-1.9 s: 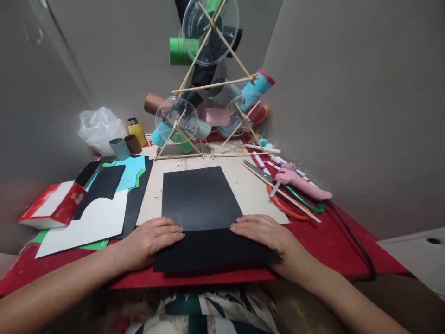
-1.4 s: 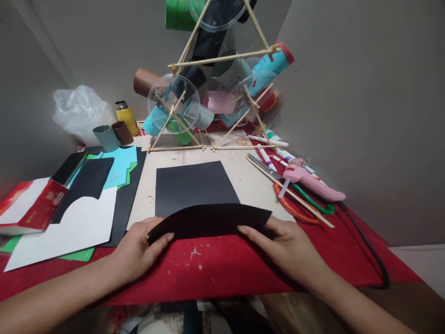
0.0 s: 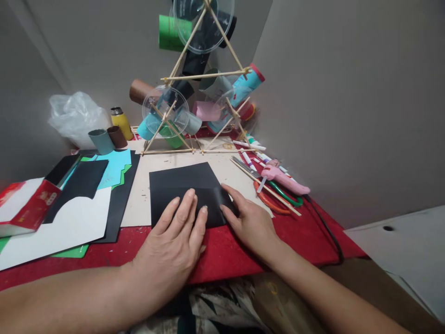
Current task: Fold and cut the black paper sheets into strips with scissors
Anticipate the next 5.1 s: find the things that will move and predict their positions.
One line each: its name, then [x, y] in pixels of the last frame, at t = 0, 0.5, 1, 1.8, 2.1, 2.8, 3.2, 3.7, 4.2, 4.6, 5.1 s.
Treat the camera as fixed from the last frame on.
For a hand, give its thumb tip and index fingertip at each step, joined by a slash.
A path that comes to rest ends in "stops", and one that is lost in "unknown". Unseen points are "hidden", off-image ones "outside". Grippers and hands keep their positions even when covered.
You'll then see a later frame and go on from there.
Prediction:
large black paper sheet: [186, 190] [187, 193] [186, 192] [187, 201] [189, 203] [178, 219] [179, 230] [175, 190] [182, 183] [180, 193] [183, 212]
left hand: [206, 244]/[211, 213] [223, 256]/[223, 216] [213, 260]/[216, 216] [161, 205]/[159, 202] [170, 210]/[163, 206] [139, 230]/[135, 213] [141, 230]/[142, 234] [137, 196]/[146, 182] [146, 180]/[152, 177] [149, 187]/[153, 183] [144, 194]/[143, 197]
right hand: [224, 204]/[222, 185] [229, 204]/[228, 186] [219, 235]/[217, 204] [224, 205]/[221, 188] [221, 200]/[221, 181] [216, 213]/[215, 197] [218, 231]/[213, 220] [233, 185]/[225, 170] [208, 175]/[200, 170] [203, 186]/[197, 179] [206, 191]/[212, 191]

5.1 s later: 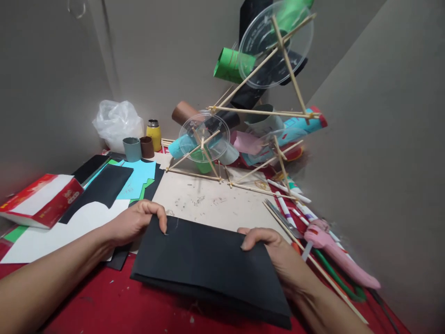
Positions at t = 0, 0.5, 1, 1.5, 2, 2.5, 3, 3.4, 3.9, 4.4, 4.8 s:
large black paper sheet: [207, 266] [209, 261] [209, 253] [212, 221] [198, 204] [211, 203] [206, 215] [205, 219] [207, 213] stops
left hand: [165, 226]/[164, 229] [167, 228]/[158, 229] [173, 218]/[176, 208] [172, 212]/[171, 193] [166, 207]/[160, 183] [170, 211]/[161, 187] [174, 233]/[170, 190] [170, 227]/[178, 196] [237, 313]/[242, 256] [236, 315]/[240, 260] [236, 316]/[239, 261]
right hand: [241, 247]/[247, 248] [247, 246]/[262, 254] [248, 245]/[262, 254] [252, 216]/[240, 215] [252, 220]/[248, 205] [261, 227]/[260, 198] [246, 231]/[246, 205] [243, 233]/[241, 208] [246, 234]/[241, 209] stops

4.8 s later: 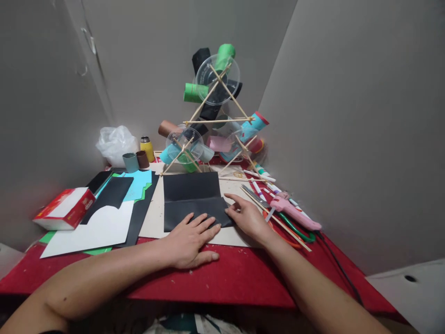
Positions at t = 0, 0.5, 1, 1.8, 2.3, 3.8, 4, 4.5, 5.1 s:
large black paper sheet: [195, 199] [191, 202] [191, 202] [192, 201] [191, 201] [204, 195] [201, 188] [209, 190] [212, 182]
black paper scrap with curved cutout: [111, 194] [111, 194] [111, 194] [111, 194] [111, 194] [182, 203] [199, 208] [190, 198] [200, 201]
left hand: [221, 260]/[222, 228] [219, 261]/[220, 228] [213, 256]/[214, 225] [214, 255]/[214, 224] [213, 256]/[214, 224] [165, 214]/[180, 204] [188, 220]/[200, 210] [177, 207]/[192, 201] [186, 204]/[201, 207]
right hand: [228, 208]/[223, 195] [222, 212]/[219, 201] [219, 216]/[217, 207] [218, 217]/[216, 208] [218, 218]/[215, 209] [225, 209]/[218, 200] [232, 199]/[224, 195] [229, 200]/[223, 197] [225, 200]/[218, 195]

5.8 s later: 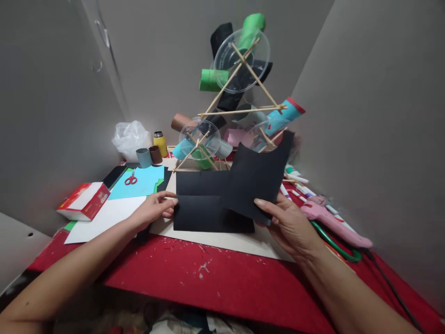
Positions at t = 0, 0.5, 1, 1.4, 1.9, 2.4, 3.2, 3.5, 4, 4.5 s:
large black paper sheet: [205, 200] [190, 198] [191, 191] stops
black paper scrap with curved cutout: [256, 181] [211, 195] [211, 201] [210, 208] [207, 209] stops
left hand: [178, 200]/[177, 198] [186, 211]/[186, 215] [184, 215]/[185, 219] [183, 217]/[190, 216] [185, 218]/[192, 217] [187, 215]/[191, 217] [186, 216]/[194, 213] stops
right hand: [253, 199]/[251, 193] [211, 214]/[219, 214] [205, 219]/[217, 241] [199, 230]/[204, 246] [196, 227]/[200, 247] [196, 227]/[200, 247] [195, 233]/[204, 258] stops

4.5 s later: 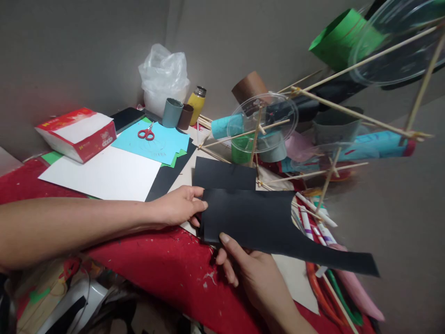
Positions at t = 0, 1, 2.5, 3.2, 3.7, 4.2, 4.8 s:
large black paper sheet: [222, 179] [223, 193] [219, 178] [215, 177] [215, 175] [222, 172] [223, 177]
black paper scrap with curved cutout: [254, 220] [303, 277] [230, 230] [227, 232] [221, 229] [225, 228] [234, 230]
left hand: [213, 208]/[221, 208] [213, 204]/[205, 206] [199, 210]/[200, 218] [202, 210]/[199, 219] [200, 210]/[199, 219] [203, 224]/[192, 214] [206, 231]/[196, 208]
right hand: [220, 232]/[216, 263] [295, 244]/[276, 215] [216, 205]/[215, 203] [211, 205]/[213, 201] [207, 202]/[204, 195] [213, 191]/[219, 199] [224, 192]/[224, 197]

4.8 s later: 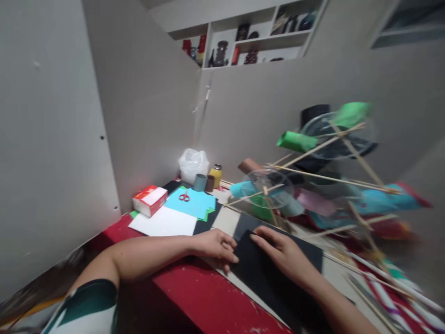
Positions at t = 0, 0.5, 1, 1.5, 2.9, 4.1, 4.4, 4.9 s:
large black paper sheet: [248, 225] [244, 227] [253, 224] [252, 226] [326, 248] [319, 328] [278, 309] [274, 318]
black paper scrap with curved cutout: [268, 271] [261, 266] [271, 267] [269, 266] [274, 228] [280, 219] [261, 235] [253, 236]
left hand: [243, 268]/[233, 253] [241, 262]/[235, 252] [246, 255]/[240, 248] [249, 260]/[240, 249] [243, 238]/[238, 235] [248, 231]/[244, 233] [242, 238]/[234, 238] [240, 245]/[233, 242]
right hand: [250, 236]/[253, 243] [255, 237]/[254, 237] [262, 231]/[265, 239] [262, 230]/[264, 238] [387, 264]/[364, 257] [343, 255]/[329, 251] [319, 257]/[319, 249] [257, 263]/[251, 241]

